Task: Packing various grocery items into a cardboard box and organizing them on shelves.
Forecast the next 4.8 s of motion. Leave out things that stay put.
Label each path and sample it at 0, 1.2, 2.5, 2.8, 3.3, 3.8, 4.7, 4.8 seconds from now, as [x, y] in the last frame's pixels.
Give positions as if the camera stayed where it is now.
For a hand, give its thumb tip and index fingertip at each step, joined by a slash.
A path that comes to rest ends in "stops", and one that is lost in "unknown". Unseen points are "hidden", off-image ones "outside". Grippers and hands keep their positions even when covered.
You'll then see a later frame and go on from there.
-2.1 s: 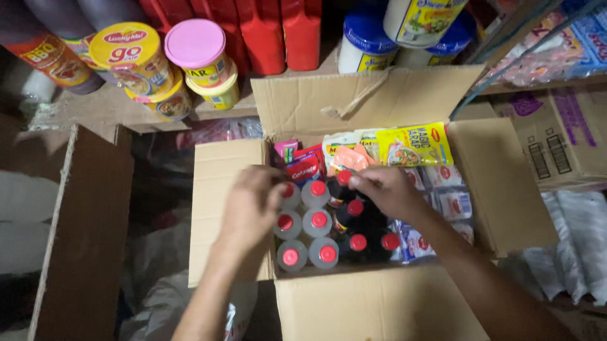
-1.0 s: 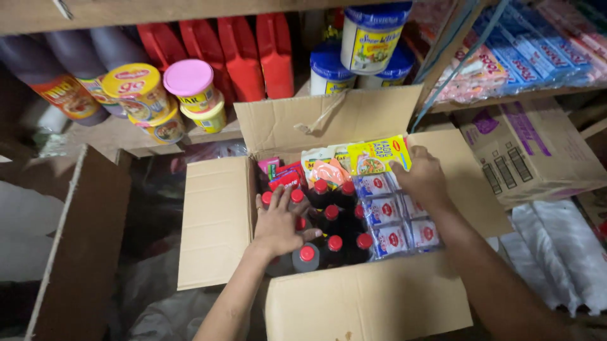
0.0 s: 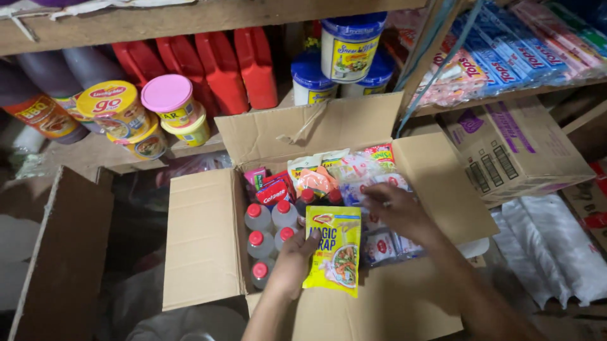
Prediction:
yellow Magic Sarap seasoning packets: [333, 248] [318, 257] [380, 241] [382, 251] [306, 242] [240, 224] [233, 171] [236, 172]
pack of blue and white sachets: [384, 218] [384, 217] [363, 183] [377, 183] [338, 197] [266, 169] [280, 173] [281, 173]
left hand: [320, 231]/[331, 226] [301, 246]/[314, 235] [370, 228]/[378, 215] [374, 240]/[378, 223] [301, 243]/[303, 223] [228, 225]/[224, 208] [223, 172]/[217, 164] [226, 175]/[221, 165]
right hand: [366, 201]/[360, 198] [394, 215]/[388, 187] [380, 219]/[376, 208] [368, 227]/[367, 207] [349, 220]/[349, 183] [288, 181]/[273, 153] [288, 183]/[280, 160] [289, 177]/[287, 158]

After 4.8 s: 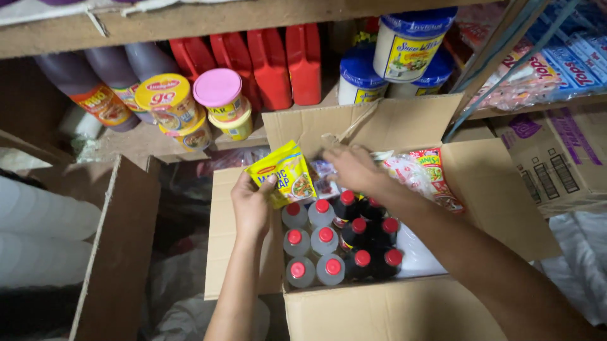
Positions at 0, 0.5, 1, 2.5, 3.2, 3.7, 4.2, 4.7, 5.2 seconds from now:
yellow Magic Sarap seasoning packets: [283, 175] [326, 170] [327, 162] [322, 186] stops
pack of blue and white sachets: [324, 177] [338, 176] [354, 175] stops
clear bag of red and white sachets: [408, 176] [408, 176] [408, 176] [415, 184] [451, 213] [444, 254] [399, 243] [391, 228] [404, 252]
left hand: [273, 177]/[268, 167] [314, 166]/[316, 158] [284, 162]/[285, 157] [413, 212]/[399, 202] [428, 215]/[426, 218] [420, 246]/[419, 218] [362, 219]/[371, 213] [376, 256]/[353, 223] [387, 260]/[385, 236]
right hand: [333, 182]/[332, 162] [334, 194]/[329, 171] [358, 162]/[354, 153] [438, 231]/[423, 203] [467, 243]/[466, 231] [459, 238]/[473, 180] [420, 230]/[407, 209] [413, 215]/[405, 204] [402, 215]/[393, 194]

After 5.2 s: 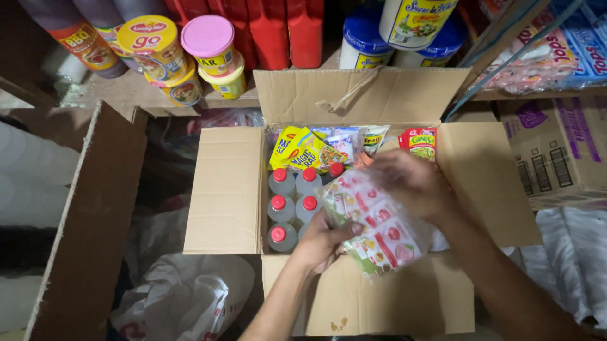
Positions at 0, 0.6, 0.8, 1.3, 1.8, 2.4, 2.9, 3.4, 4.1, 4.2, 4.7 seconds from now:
clear bag of red and white sachets: [375, 223] [362, 187] [358, 193] [365, 200] [355, 192] [340, 198] [332, 206] [344, 160] [281, 135] [285, 136] [307, 134]
left hand: [360, 229]/[362, 205] [314, 200]/[317, 186] [321, 201]/[318, 185] [329, 196]/[329, 195] [320, 179]/[320, 184] [316, 182]/[314, 168] [320, 207]/[326, 204] [289, 156]/[294, 135] [278, 143]/[257, 118] [283, 150]/[273, 138] [284, 144]/[282, 138]
right hand: [381, 185]/[376, 163] [403, 188]/[395, 180] [396, 180]/[393, 176] [401, 179]/[399, 176] [390, 188]/[400, 166] [367, 218]/[368, 202] [354, 215]/[350, 208] [376, 155]/[372, 155] [318, 132]/[305, 129] [316, 135]/[302, 128] [335, 135]/[339, 121]

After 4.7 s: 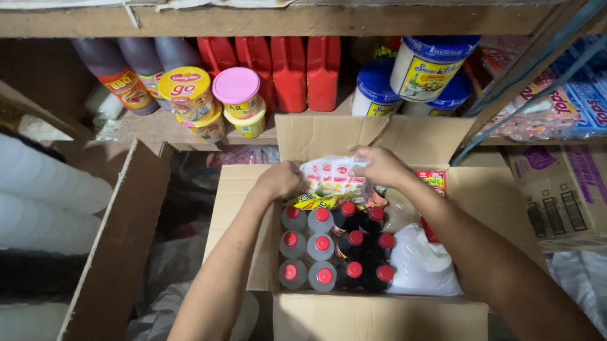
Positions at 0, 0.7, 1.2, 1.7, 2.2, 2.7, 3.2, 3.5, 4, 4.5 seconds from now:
clear bag of red and white sachets: [332, 177] [359, 162] [326, 158] stops
red Ginisa sachet strip: [432, 189] [432, 189] [434, 190] [433, 187] [401, 226] [321, 160] [322, 172] [321, 172] [323, 172] [317, 177]
left hand: [303, 180]/[301, 174] [332, 173]/[330, 154] [365, 178]/[358, 169] [400, 229]/[401, 223] [355, 198]/[355, 176] [284, 150]/[283, 147] [292, 165]/[279, 145] [319, 191]/[306, 156] [318, 187]/[315, 176] [295, 210]/[282, 181]
right hand: [352, 173]/[355, 160] [357, 179]/[367, 156] [411, 220]/[435, 199] [428, 213]/[446, 190] [423, 221]/[392, 192] [356, 156]/[361, 135] [352, 170]/[361, 152] [369, 199]/[371, 197] [372, 249]/[368, 228] [388, 235]/[396, 218]

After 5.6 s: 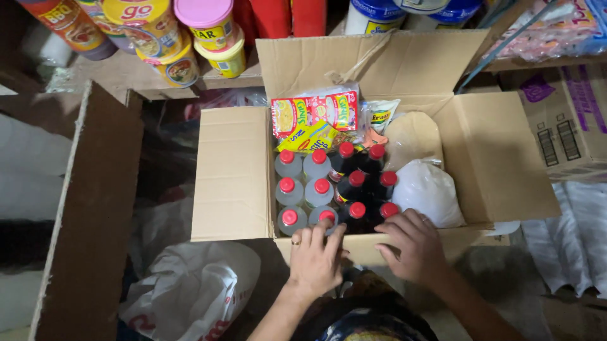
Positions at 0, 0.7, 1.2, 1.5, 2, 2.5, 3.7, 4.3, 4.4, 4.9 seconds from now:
dark sauce bottle with red cap: [384, 215] [386, 212] [394, 205] [395, 228] [338, 238] [337, 284] [148, 334] [154, 296] [157, 292] [166, 298]
dark sauce bottle with red cap: [381, 186] [381, 186] [381, 186] [381, 186] [382, 186] [387, 190] [167, 290] [169, 275] [167, 275] [186, 283]
left hand: [338, 252]/[342, 222] [351, 243]/[335, 217] [355, 243]/[337, 215] [398, 256]/[372, 212] [319, 246]/[307, 228] [317, 292]/[305, 283] [158, 339]/[164, 340] [174, 297]/[139, 307] [177, 298]/[142, 307] [195, 300]/[195, 293]
right hand: [378, 247]/[380, 228] [387, 211]/[396, 195] [387, 213]/[394, 198] [390, 237]/[395, 217] [390, 185]/[390, 165] [380, 192]/[387, 175] [174, 292]/[182, 288] [185, 288]/[170, 261] [182, 287]/[163, 263] [163, 312]/[171, 293]

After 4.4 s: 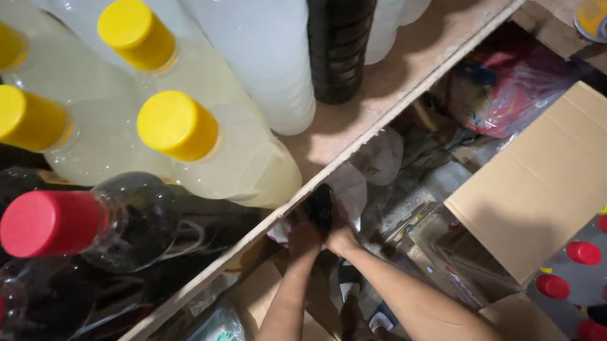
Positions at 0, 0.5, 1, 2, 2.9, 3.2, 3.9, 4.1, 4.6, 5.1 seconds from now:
dark sauce bottle with red cap: [308, 207] [308, 219] stops
dark sauce bottle with red cap: [323, 202] [331, 226] stops
dark sauce bottle with red cap: outside outside outside outside [384, 262] [346, 204] [318, 204] [318, 203] [313, 198] [312, 203]
dark sauce bottle with red cap: outside outside outside outside [294, 266] [294, 220] hidden hidden hidden hidden
left hand: [313, 227]/[289, 202] [326, 247]/[329, 241] outside outside [299, 279]/[282, 273] [299, 221]/[283, 210] [284, 193]/[277, 187] [282, 190]/[272, 184] [250, 265]/[238, 252] [246, 273]/[231, 257]
right hand: [323, 223]/[335, 193] [362, 271]/[368, 255] outside outside [405, 281]/[399, 260] [341, 207]/[344, 204] [313, 201]/[316, 190] [308, 203]/[314, 187] [310, 211]/[317, 191] [312, 223]/[308, 184]

